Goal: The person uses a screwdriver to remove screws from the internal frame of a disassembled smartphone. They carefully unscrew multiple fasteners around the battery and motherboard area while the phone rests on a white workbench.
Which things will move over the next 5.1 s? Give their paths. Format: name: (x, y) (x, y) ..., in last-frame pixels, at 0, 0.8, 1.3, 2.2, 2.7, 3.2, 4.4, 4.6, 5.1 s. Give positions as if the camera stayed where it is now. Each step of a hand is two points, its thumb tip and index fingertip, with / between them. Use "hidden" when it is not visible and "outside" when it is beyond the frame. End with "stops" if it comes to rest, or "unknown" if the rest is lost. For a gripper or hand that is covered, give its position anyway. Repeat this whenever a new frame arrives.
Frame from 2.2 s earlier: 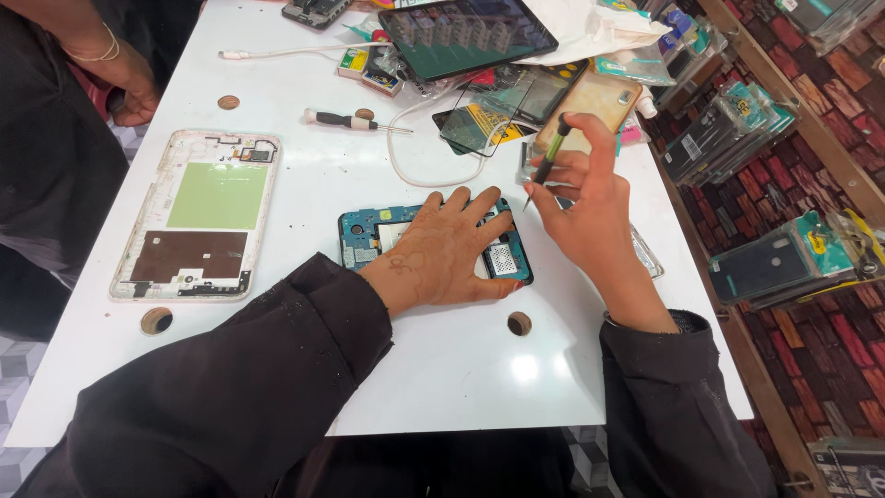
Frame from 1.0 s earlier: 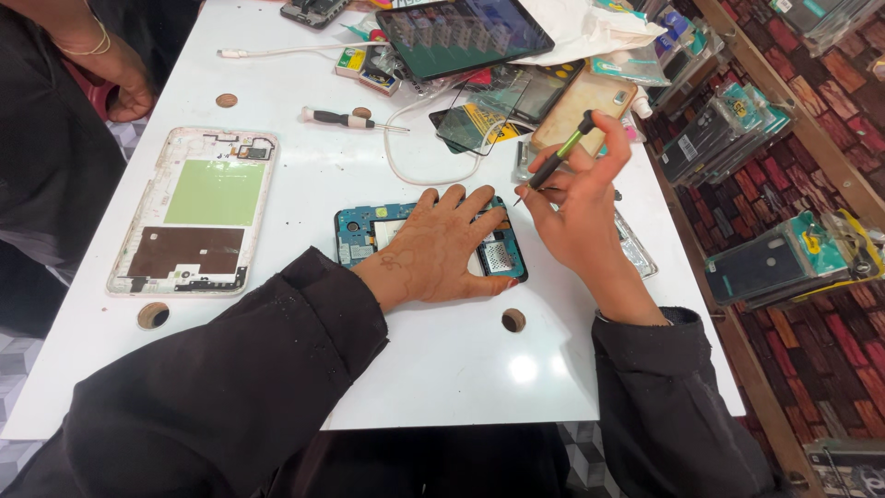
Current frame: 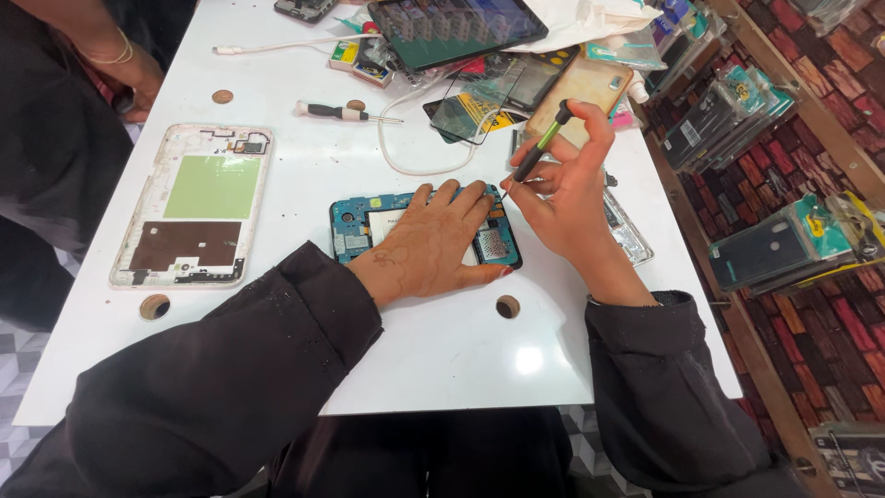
green and black precision screwdriver: (538, 147) (533, 147) (529, 147) (526, 157) (525, 157) (534, 157) (543, 157) (536, 168) (543, 165)
left hand: (500, 274)/(484, 202) (502, 276)/(485, 202) (502, 275)/(487, 200) (492, 270)/(487, 208) (459, 252)/(480, 216) (465, 258)/(481, 215) stops
right hand: (511, 182)/(570, 107) (510, 181)/(558, 109) (508, 172)/(557, 108) (525, 161)/(552, 118) (517, 165)/(548, 117) (518, 177)/(561, 121) (543, 168)/(573, 131) (529, 174)/(563, 141) (532, 168)/(575, 134)

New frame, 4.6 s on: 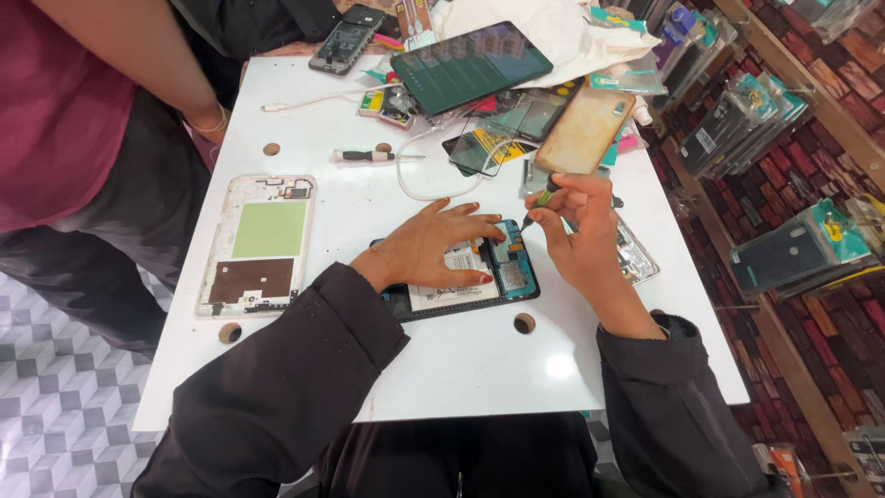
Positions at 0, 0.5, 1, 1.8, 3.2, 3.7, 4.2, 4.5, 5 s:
green and black precision screwdriver: (541, 202) (547, 198) (537, 201) (532, 191) (496, 73) (497, 88) (506, 81) (464, 107) (469, 103)
right hand: (535, 206)/(563, 178) (538, 201)/(574, 170) (531, 200)/(560, 171) (510, 211)/(545, 165) (497, 79)/(498, 54) (503, 98)/(501, 77) (509, 89)/(510, 69) (470, 109)/(459, 88) (479, 108)/(473, 86)

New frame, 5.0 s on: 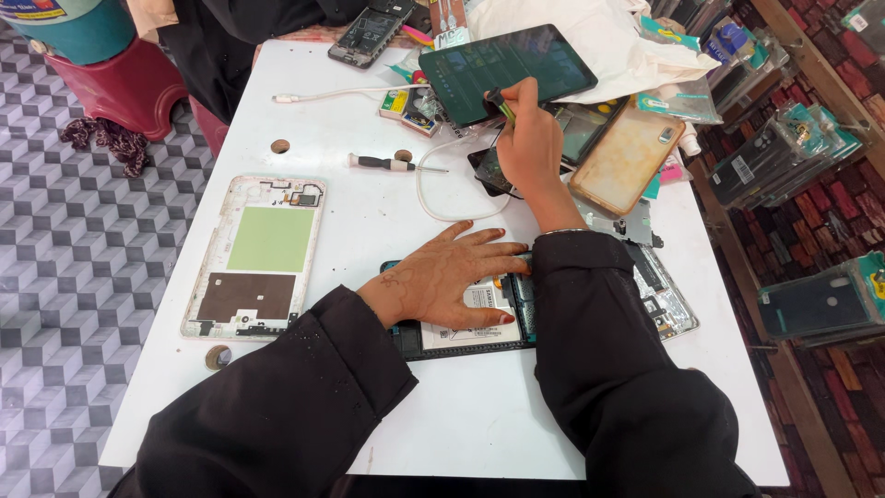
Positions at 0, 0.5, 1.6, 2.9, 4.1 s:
green and black precision screwdriver: (506, 112) (559, 98) (555, 101) (532, 111) (536, 109)
right hand: (516, 119)/(513, 94) (556, 107)/(563, 86) (552, 111)/(560, 83) (535, 120)/(535, 95) (538, 119)/(540, 94)

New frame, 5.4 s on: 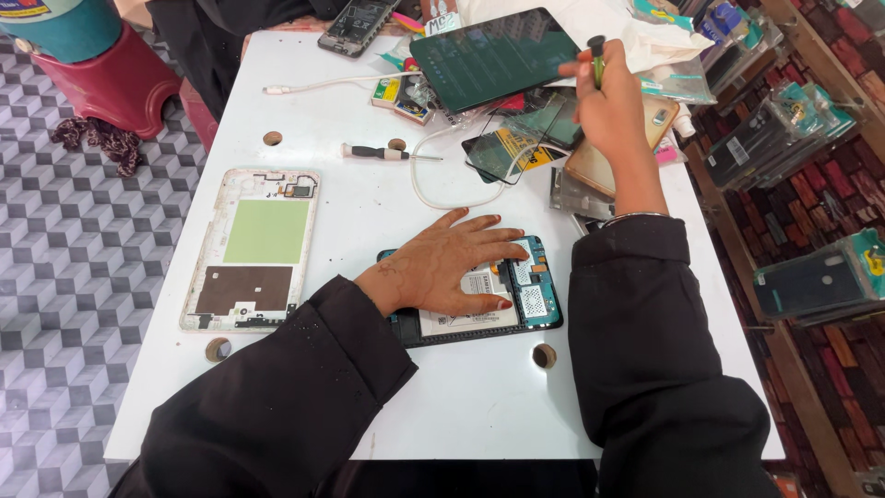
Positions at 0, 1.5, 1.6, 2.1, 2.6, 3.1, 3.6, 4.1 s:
green and black precision screwdriver: (599, 72) (674, 87) (671, 104) (596, 182) (566, 209) (605, 216) (620, 210) (596, 201)
left hand: (509, 309)/(526, 259) (496, 339)/(517, 258) (497, 335)/(519, 256) (498, 332)/(524, 256) (496, 322)/(522, 243) (505, 326)/(521, 246) stops
right hand: (585, 62)/(589, 65) (690, 31)/(685, 60) (674, 77)/(672, 81) (584, 193)/(642, 126) (550, 207)/(592, 151) (580, 224)/(634, 174) (586, 229)/(667, 174) (568, 227)/(632, 171)

